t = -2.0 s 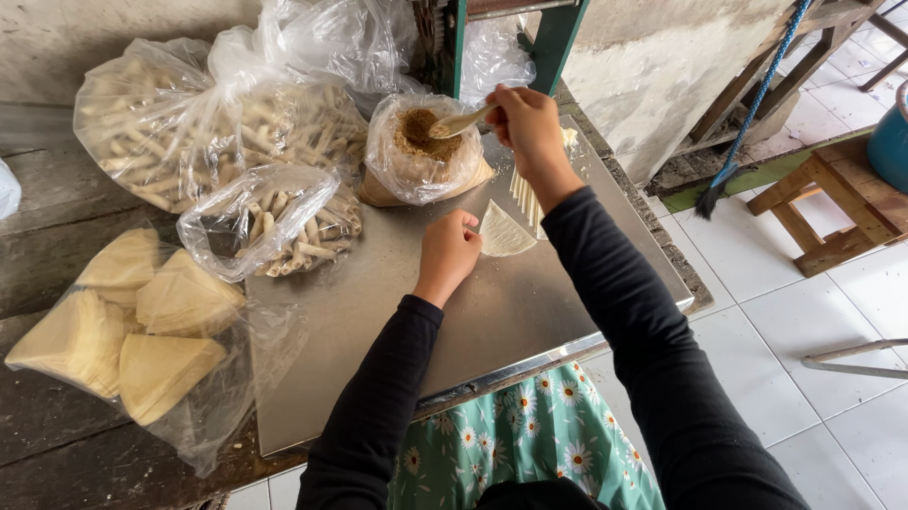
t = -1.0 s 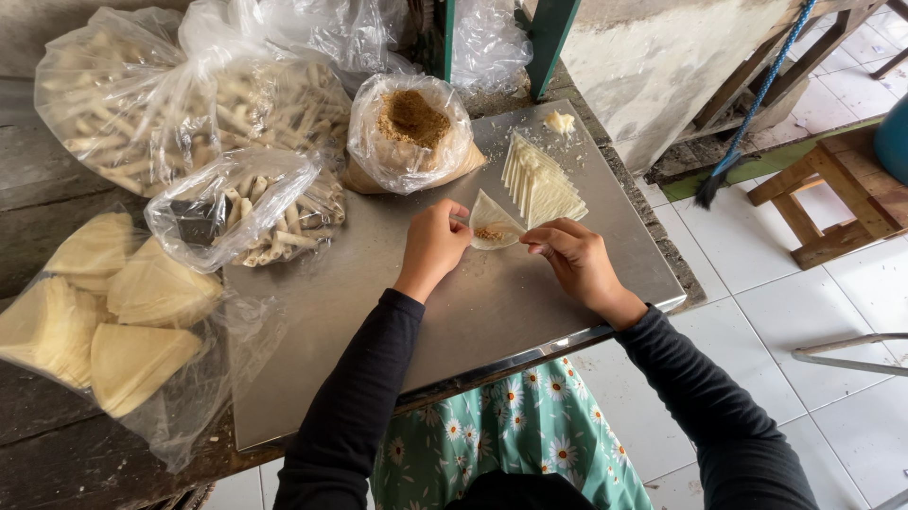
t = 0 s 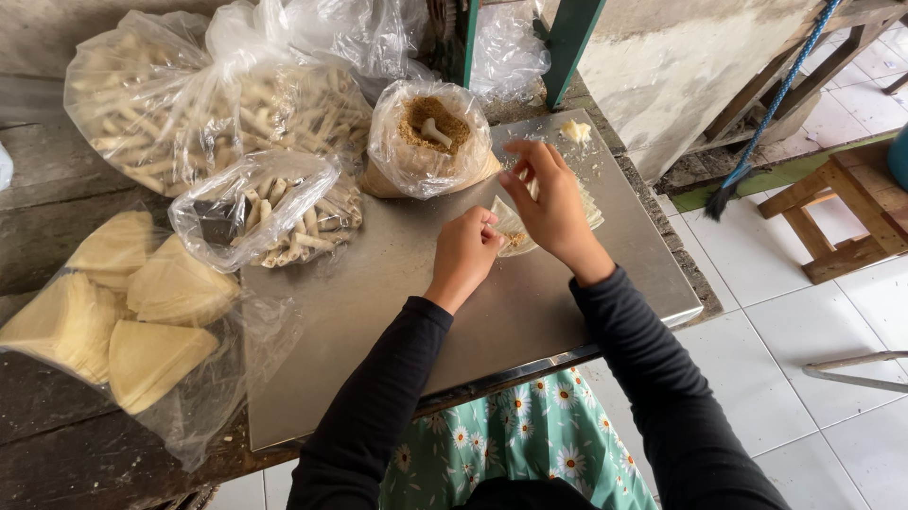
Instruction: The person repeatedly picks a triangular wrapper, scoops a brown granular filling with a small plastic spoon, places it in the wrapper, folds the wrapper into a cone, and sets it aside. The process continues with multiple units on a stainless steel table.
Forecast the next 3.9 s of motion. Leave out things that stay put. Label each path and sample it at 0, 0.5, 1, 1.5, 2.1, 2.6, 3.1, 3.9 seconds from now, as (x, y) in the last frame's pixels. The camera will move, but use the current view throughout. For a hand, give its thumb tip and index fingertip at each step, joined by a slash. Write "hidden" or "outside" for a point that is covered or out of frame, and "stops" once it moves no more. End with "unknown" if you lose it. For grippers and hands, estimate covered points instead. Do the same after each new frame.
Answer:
left hand: (502, 236)/(494, 222) (503, 237)/(495, 228) (499, 238)/(494, 228) (499, 251)/(498, 242) (499, 234)/(496, 233) stops
right hand: (501, 177)/(506, 150) (547, 241)/(544, 240) (516, 239)/(515, 231) (513, 252)/(511, 242) (505, 238)/(516, 228) (511, 229)/(517, 226) (510, 235)/(510, 229) (513, 229)/(516, 224)

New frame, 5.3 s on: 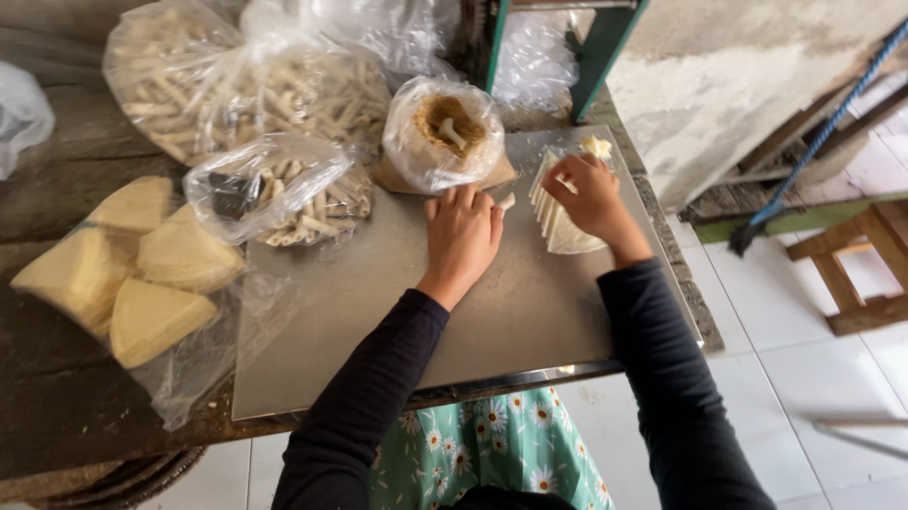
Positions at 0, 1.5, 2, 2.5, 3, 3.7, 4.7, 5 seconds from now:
small plastic spoon: (451, 133) (451, 133) (451, 133) (451, 133) (451, 133) hidden (527, 197) (519, 229)
triangular pastry wrapper: hidden (559, 244) (589, 185) (512, 192) (500, 239) stops
left hand: (500, 211)/(488, 210) (544, 252)/(548, 247) (549, 234)/(551, 207) (461, 214)/(467, 219) (479, 244)/(473, 228) stops
right hand: (547, 184)/(556, 180) (560, 246)/(567, 240) (609, 164)/(606, 156) (517, 187)/(513, 180) (489, 173)/(492, 147) (434, 107)/(436, 104) (574, 179)/(557, 180) (554, 221)/(541, 218)

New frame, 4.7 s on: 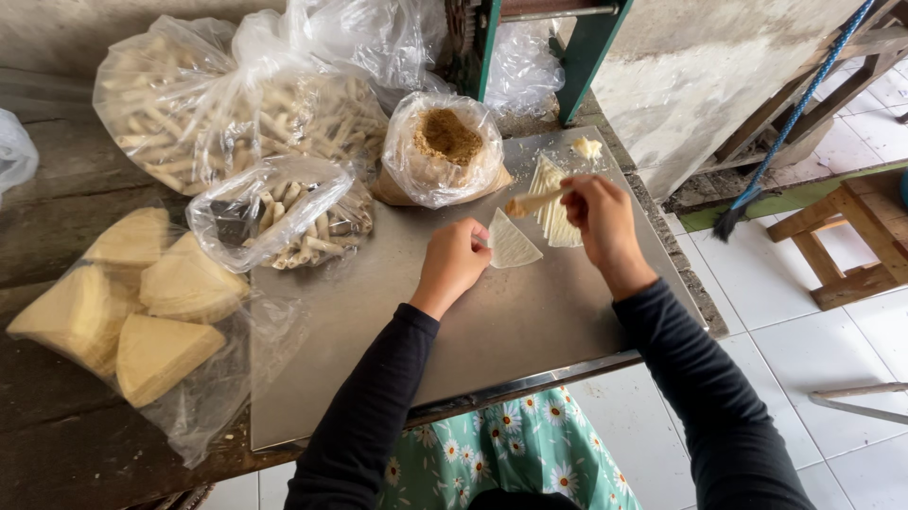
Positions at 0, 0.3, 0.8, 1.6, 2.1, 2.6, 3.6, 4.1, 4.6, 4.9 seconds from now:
small plastic spoon: (533, 201) (528, 233) (521, 253) (473, 189) (442, 146) stops
right hand: (581, 181)/(564, 183) (565, 224)/(551, 221) (553, 270)/(539, 258) (495, 147)/(486, 129) (530, 239)/(528, 225) (535, 248)/(539, 246) (509, 255)/(505, 248) (502, 242)/(507, 241) stops

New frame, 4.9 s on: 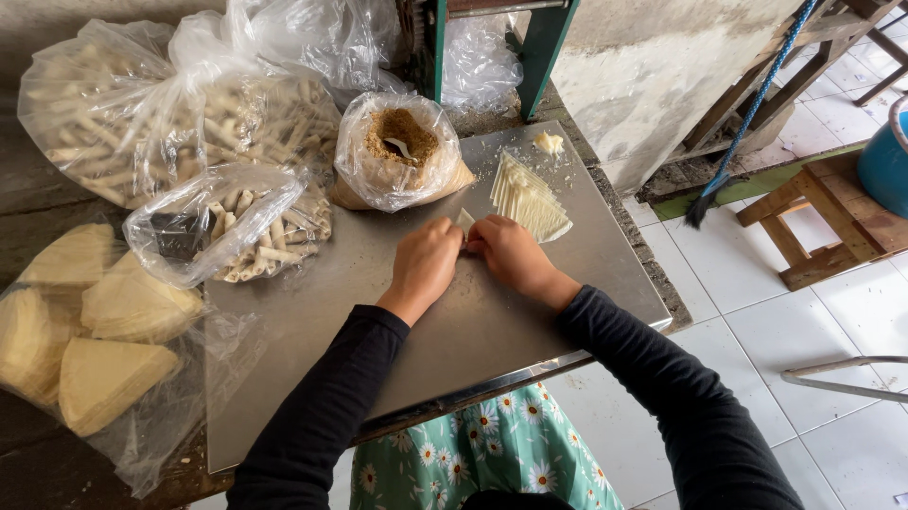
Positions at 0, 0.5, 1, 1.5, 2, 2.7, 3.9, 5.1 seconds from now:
triangular pastry wrapper: (465, 231) (467, 234) (466, 229) (468, 242) (457, 218) (368, 203) hidden hidden
triangular pastry wrapper: hidden hidden hidden hidden hidden (525, 232) (474, 225) (476, 236)
left hand: (457, 243)/(455, 242) (464, 240)/(457, 239) (457, 227)/(453, 228) (460, 241)/(453, 239) (451, 210)/(438, 210) (359, 218)/(348, 242) (452, 223)/(450, 227) (450, 243)/(446, 225)
right hand: (467, 246)/(473, 239) (473, 248)/(478, 234) (472, 226)/(475, 222) (475, 235)/(477, 232) (455, 200)/(469, 194) (537, 250)/(536, 233) (484, 232)/(477, 229) (392, 122)/(393, 118)

